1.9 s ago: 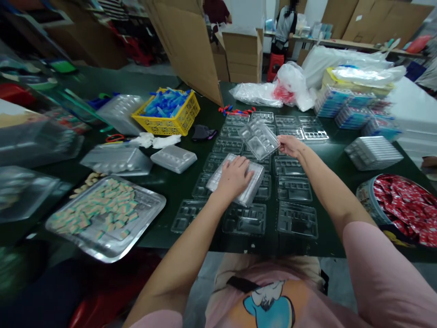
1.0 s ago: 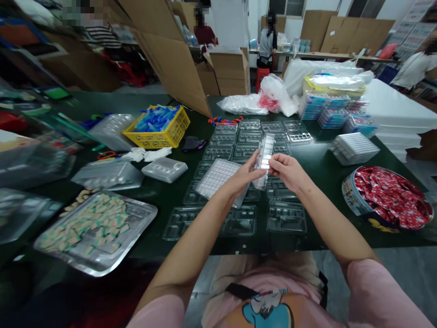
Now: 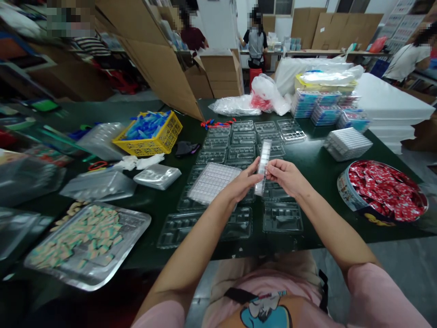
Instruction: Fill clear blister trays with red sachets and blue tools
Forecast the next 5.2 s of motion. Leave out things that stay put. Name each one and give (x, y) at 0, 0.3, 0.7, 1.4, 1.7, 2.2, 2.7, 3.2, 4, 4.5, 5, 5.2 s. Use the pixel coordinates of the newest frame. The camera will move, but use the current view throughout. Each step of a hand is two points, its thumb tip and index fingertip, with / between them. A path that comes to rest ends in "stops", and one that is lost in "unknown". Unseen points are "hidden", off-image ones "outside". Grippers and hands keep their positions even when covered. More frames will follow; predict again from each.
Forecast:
stack of clear blister trays: (212, 184) (212, 184) (212, 184) (212, 184) (212, 184) (212, 184) (212, 184) (212, 184) (212, 184) (212, 184) (220, 187) (220, 189)
clear blister tray: (264, 167) (263, 164) (268, 166) (268, 166) (269, 167) (278, 158) (308, 150) (304, 145) stops
clear blister tray: (262, 167) (261, 164) (265, 166) (266, 166) (266, 167) (270, 158) (266, 152) (272, 156) (297, 161) (308, 160) stops
left hand: (265, 177)/(262, 157) (264, 174)/(266, 157) (270, 175)/(266, 155) (271, 175)/(267, 156) (272, 176)/(268, 156) (267, 161)/(273, 154) (267, 150)/(272, 150) (278, 158)/(277, 152) (278, 164)/(268, 156) (247, 169)/(244, 156) (229, 181)/(231, 171) (229, 182)/(229, 170)
right hand: (267, 166)/(268, 170) (270, 165)/(272, 171) (273, 164)/(273, 168) (273, 167)/(272, 171) (274, 167)/(274, 171) (295, 158)/(295, 163) (311, 155)/(313, 155) (293, 152)/(292, 152) (311, 163)/(312, 167) (309, 167)/(314, 167) (246, 170)/(243, 171) (231, 167)/(231, 171)

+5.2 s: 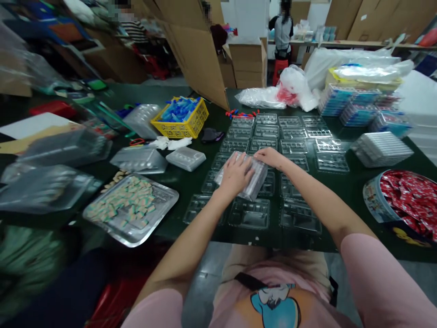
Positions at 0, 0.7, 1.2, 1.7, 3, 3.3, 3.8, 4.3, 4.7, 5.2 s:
clear blister tray: hidden hidden (263, 145) (339, 180) (342, 178) stops
clear blister tray: hidden hidden hidden hidden hidden hidden hidden (258, 161) (333, 156) (350, 202)
right hand: (256, 157)/(255, 160) (253, 160)/(255, 158) (267, 146)/(273, 146) (341, 190)/(346, 192) (256, 164)/(262, 164) (254, 162)/(262, 163) (255, 162)/(261, 162) (263, 156)/(265, 157) (340, 169)/(339, 173) (350, 218)/(359, 215)

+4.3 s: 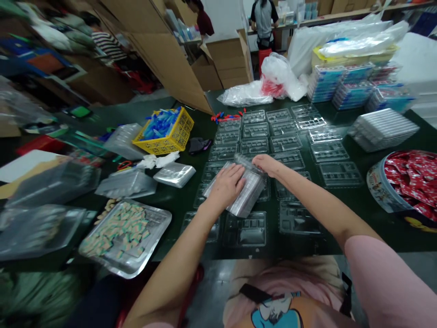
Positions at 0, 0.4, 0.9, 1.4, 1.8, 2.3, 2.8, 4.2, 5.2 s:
clear blister tray: (249, 167) (327, 150) (351, 191) stops
clear blister tray: hidden hidden hidden hidden hidden hidden (262, 154) (360, 221) (360, 221)
left hand: (244, 179)/(247, 170) (245, 177)/(247, 167) (245, 177)/(245, 167) (245, 178)/(247, 168) (245, 179)/(247, 169) (245, 179)/(246, 169) (245, 179)/(248, 169) (219, 179)/(216, 168) (217, 184)/(222, 183)
right hand: (252, 162)/(254, 163) (337, 166)/(337, 169) (357, 217)/(367, 210) (346, 216)/(351, 213) (296, 198)/(293, 192) (247, 172)/(253, 173) (270, 155)/(276, 160) (357, 256)/(367, 247) (261, 194)/(266, 178)

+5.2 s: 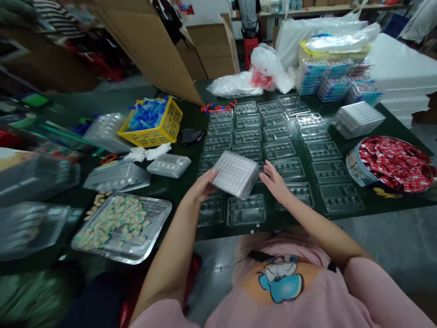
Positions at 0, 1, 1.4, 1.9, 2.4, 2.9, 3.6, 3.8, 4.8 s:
stack of clear blister trays: (236, 174) (367, 93) (371, 94) (368, 101) stops
bunch of red sachets: hidden hidden hidden hidden hidden (385, 145) (383, 128) (366, 123) (288, 145)
red sachet: hidden hidden hidden hidden hidden hidden hidden (427, 140) (302, 125)
right hand: (259, 175)/(262, 163) (405, 79)/(392, 87) (407, 81)/(400, 87) (385, 165)/(390, 138) (391, 157)/(392, 141) (403, 153)/(399, 146) (406, 147)/(399, 143) (426, 137)/(420, 136) (302, 119)/(301, 122)

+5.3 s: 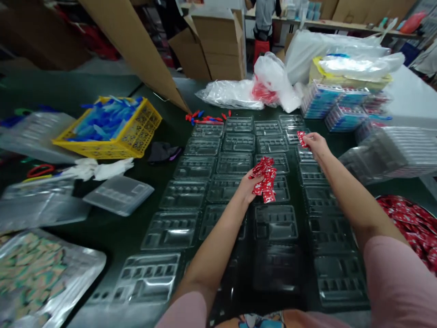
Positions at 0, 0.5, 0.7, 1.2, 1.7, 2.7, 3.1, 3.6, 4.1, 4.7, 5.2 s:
bunch of red sachets: (264, 178) (260, 180) (258, 179) (245, 161) (241, 137) (231, 146) (237, 145) (233, 154) (221, 158) (216, 158) (205, 165)
red sachet: (302, 138) (290, 123) (286, 117) stops
red sachet: hidden hidden hidden hidden hidden hidden hidden hidden (243, 118) (242, 124) (241, 128)
left hand: (265, 178)/(261, 170) (261, 177)/(257, 172) (259, 176)/(256, 172) (248, 162)/(243, 160) (244, 139)/(241, 133) (233, 149)/(230, 144) (239, 148)/(237, 142) (235, 155)/(235, 147) (221, 157)/(221, 149) (218, 156)/(217, 149) (206, 163)/(206, 154)

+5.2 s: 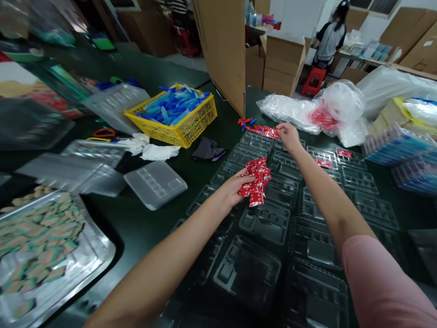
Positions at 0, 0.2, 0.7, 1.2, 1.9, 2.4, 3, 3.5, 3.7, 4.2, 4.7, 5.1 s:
bunch of red sachets: (255, 180) (247, 182) (240, 180) (231, 199) (233, 192) (251, 197) (260, 194) (293, 197) (306, 198) (305, 200) (312, 202) (315, 218)
red sachet: hidden hidden hidden hidden hidden hidden hidden hidden (334, 190) (359, 167) (369, 175) (369, 175)
left hand: (258, 179)/(259, 168) (250, 180)/(251, 169) (244, 180)/(244, 168) (233, 197)/(232, 186) (235, 191)/(234, 181) (254, 195)/(253, 184) (264, 193)/(262, 183) unknown

